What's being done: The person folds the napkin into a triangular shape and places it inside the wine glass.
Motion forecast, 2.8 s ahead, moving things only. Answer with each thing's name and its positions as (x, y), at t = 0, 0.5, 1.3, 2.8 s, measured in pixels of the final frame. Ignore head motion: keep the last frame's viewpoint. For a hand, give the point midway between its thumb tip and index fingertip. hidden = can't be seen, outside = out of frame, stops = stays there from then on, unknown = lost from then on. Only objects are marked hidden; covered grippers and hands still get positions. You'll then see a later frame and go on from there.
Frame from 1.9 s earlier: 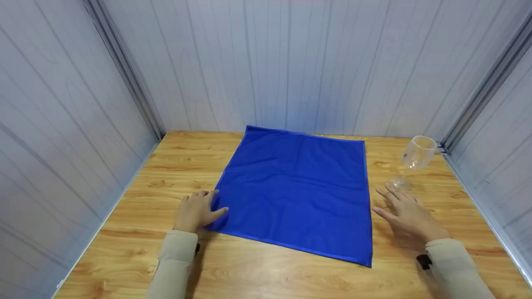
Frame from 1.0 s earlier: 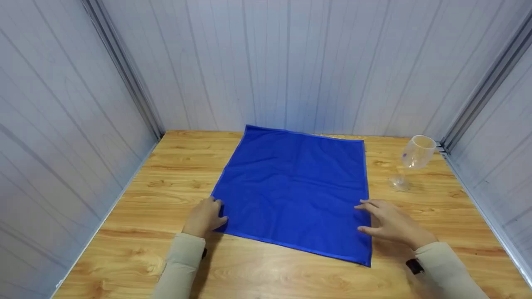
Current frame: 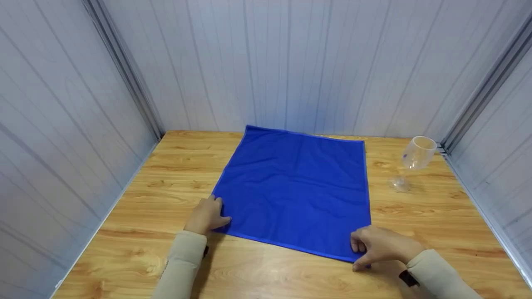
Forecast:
right hand: (353, 259) (357, 253) (337, 214) (318, 190)

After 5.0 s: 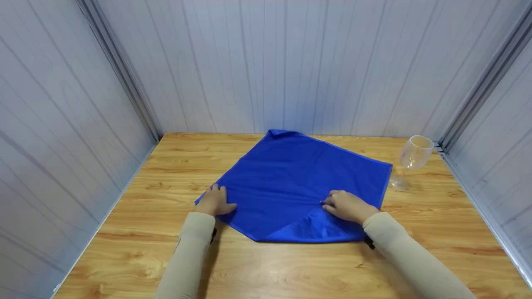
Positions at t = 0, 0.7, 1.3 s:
right hand: (321, 205) (323, 215) (323, 220)

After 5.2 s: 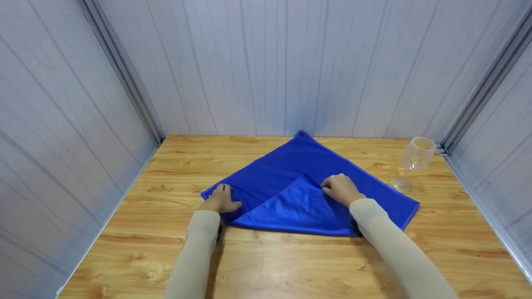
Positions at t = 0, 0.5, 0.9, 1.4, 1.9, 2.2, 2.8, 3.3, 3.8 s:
blue cloth napkin: (307, 194) (309, 200) (311, 205) (312, 210) (313, 208) (313, 205) stops
left hand: (232, 193) (233, 197) (233, 201) (233, 203) (234, 203) (234, 202) (232, 200) stops
right hand: (319, 186) (322, 191) (324, 196) (326, 200) (326, 194) (324, 182) (325, 184) (328, 181) (328, 177)

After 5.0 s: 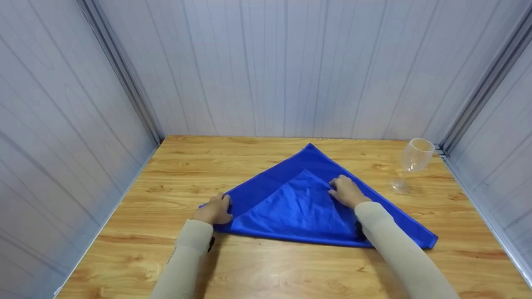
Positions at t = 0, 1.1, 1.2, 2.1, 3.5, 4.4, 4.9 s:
blue cloth napkin: (312, 207) (310, 213) (310, 213) (309, 218) (309, 216) (309, 214) (308, 211)
left hand: (229, 210) (227, 217) (226, 218) (223, 225) (225, 216) stops
right hand: (327, 187) (327, 193) (327, 194) (327, 198) (324, 183) (331, 187) (331, 180)

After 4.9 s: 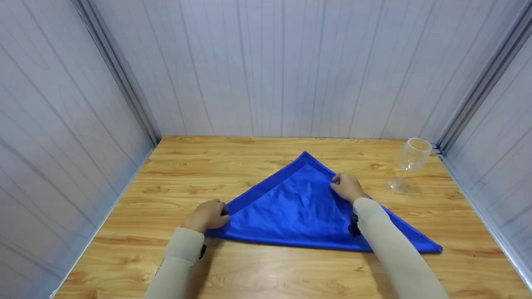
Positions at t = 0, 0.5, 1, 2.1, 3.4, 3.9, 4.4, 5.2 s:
right hand: (329, 180) (329, 184) (330, 186) (337, 185) (343, 180) stops

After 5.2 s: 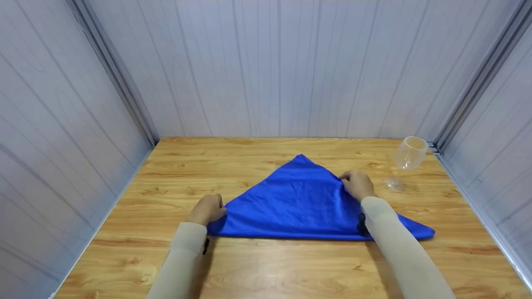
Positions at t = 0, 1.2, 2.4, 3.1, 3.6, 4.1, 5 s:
left hand: (219, 209) (219, 207) (244, 207) (283, 230) (306, 238) (309, 235) (307, 232)

